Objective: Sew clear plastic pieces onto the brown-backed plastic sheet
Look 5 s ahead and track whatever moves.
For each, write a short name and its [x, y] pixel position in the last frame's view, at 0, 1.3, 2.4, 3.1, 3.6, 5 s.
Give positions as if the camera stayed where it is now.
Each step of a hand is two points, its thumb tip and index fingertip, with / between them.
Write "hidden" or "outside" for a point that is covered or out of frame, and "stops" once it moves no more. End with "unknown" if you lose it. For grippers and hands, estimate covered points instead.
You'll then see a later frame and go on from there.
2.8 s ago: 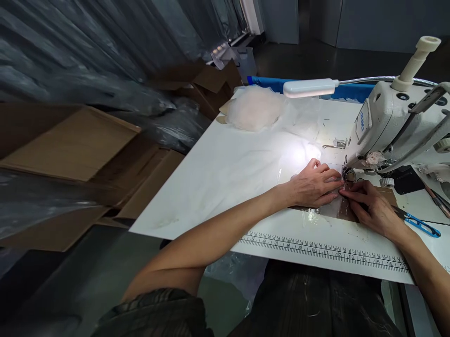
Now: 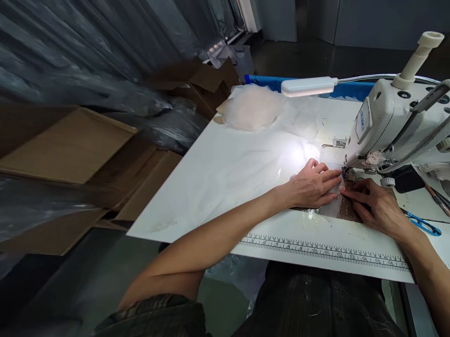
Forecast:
translucent plastic piece: [332, 204] [330, 196] [330, 193] [330, 194] [330, 203] [331, 202]
left hand: [338, 195]/[340, 180] [333, 201]/[337, 185] [328, 215]/[324, 221] [326, 215]/[325, 221] [337, 200]/[335, 194] [339, 189]/[336, 178]
right hand: [353, 199]/[339, 192] [360, 192]/[346, 183] [354, 197]/[338, 188] [352, 205]/[336, 200] [351, 205]/[336, 201] [352, 198]/[338, 193]

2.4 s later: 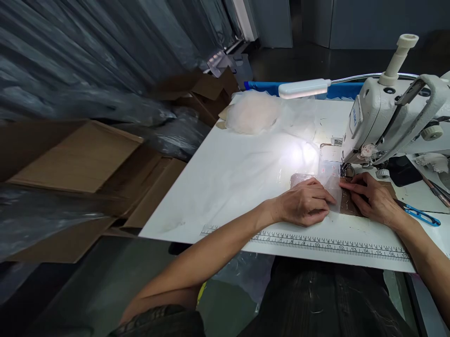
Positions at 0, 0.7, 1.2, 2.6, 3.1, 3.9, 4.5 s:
translucent plastic piece: [329, 189] [329, 190] [330, 198] stops
left hand: [328, 209]/[325, 216] [326, 210]/[325, 216] [336, 194]/[334, 189] [338, 184]/[335, 175] stops
right hand: [352, 191]/[337, 184] [351, 199]/[336, 196] [350, 200]/[335, 196] [351, 193]/[338, 188] stops

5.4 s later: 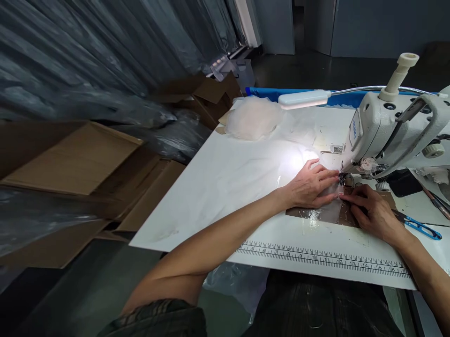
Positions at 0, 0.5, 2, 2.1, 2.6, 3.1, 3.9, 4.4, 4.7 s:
translucent plastic piece: [330, 206] [320, 200] [316, 201] [316, 203] [319, 205] [318, 207] [320, 205] [327, 205] [323, 226]
left hand: [337, 192]/[338, 179] [319, 197]/[312, 186] [294, 203]/[304, 164] [302, 207]/[313, 163] [327, 184]/[329, 182] [330, 202]/[327, 200] [331, 203]/[335, 187] [330, 212]/[322, 206] [323, 254]/[298, 249]
right hand: [353, 203]/[338, 197] [351, 201]/[340, 190] [330, 197]/[336, 183] [326, 201]/[332, 181] [326, 220]/[327, 210] [329, 211]/[326, 208] [331, 208]/[330, 198] [334, 209]/[338, 200] [380, 293]/[356, 281]

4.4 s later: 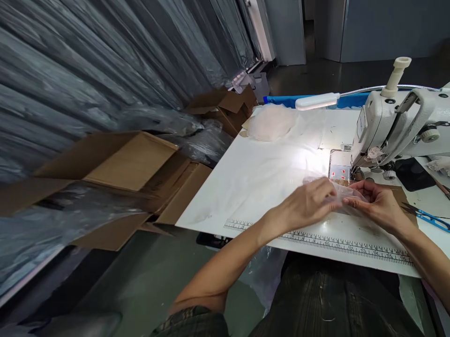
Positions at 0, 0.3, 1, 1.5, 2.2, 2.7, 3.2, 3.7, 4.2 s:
translucent plastic piece: [336, 194] [334, 213] [334, 200] [337, 193] [339, 195] [338, 195] [337, 194] [342, 196] [352, 201]
left hand: [339, 198]/[331, 195] [333, 237]/[311, 234] [335, 233]/[331, 221] [354, 224]/[351, 209] [359, 224]/[352, 214] [356, 225]/[355, 214] [360, 230]/[357, 221] [340, 214]/[341, 213] [357, 204]/[355, 205]
right hand: [343, 197]/[347, 191] [384, 266]/[362, 256] [371, 198]/[376, 198] [368, 193]/[370, 186] [376, 195]/[379, 192] [376, 191]/[375, 182] [390, 186]/[386, 179] [395, 190]/[383, 191] [379, 204]/[369, 198]

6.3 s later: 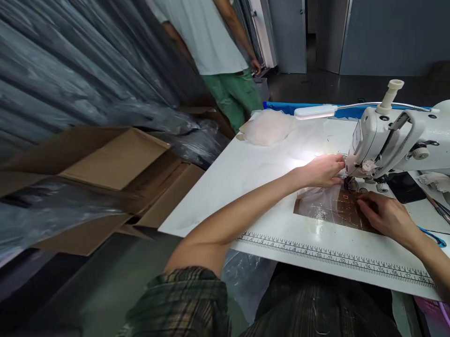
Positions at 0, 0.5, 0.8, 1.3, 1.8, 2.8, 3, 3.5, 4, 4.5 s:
translucent plastic piece: [323, 192] [317, 205] [314, 196] [316, 200] stops
left hand: [340, 182]/[340, 176] [330, 190]/[324, 197] [337, 180]/[342, 180] [332, 183]/[332, 185] [340, 184]/[343, 180] [335, 175]/[343, 173] [333, 171]/[339, 173] [332, 171]/[337, 173] [330, 166]/[338, 166] [327, 158]/[332, 158]
right hand: [358, 202]/[356, 204] [359, 197]/[356, 197] [360, 197]/[356, 197] [358, 196]/[356, 195] [358, 196]/[356, 195] [360, 197]/[357, 198] [362, 196]/[359, 197] [369, 195]/[371, 206] [367, 197]/[362, 196] [337, 226]/[323, 221]

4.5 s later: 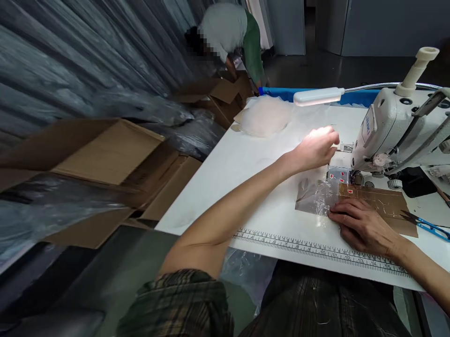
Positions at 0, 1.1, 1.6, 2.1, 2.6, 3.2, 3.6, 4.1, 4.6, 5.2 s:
translucent plastic piece: [318, 197] [313, 203] [319, 198] [325, 194] [331, 195] [331, 199] [336, 196] stops
left hand: [332, 149]/[337, 149] [252, 111]/[259, 114] [214, 216]/[211, 217] [313, 205]/[315, 175] [325, 187]/[330, 191] [329, 200]/[320, 205] [338, 210]/[337, 209] [337, 207]/[340, 208] [339, 209]/[340, 208] [340, 210]/[337, 208]

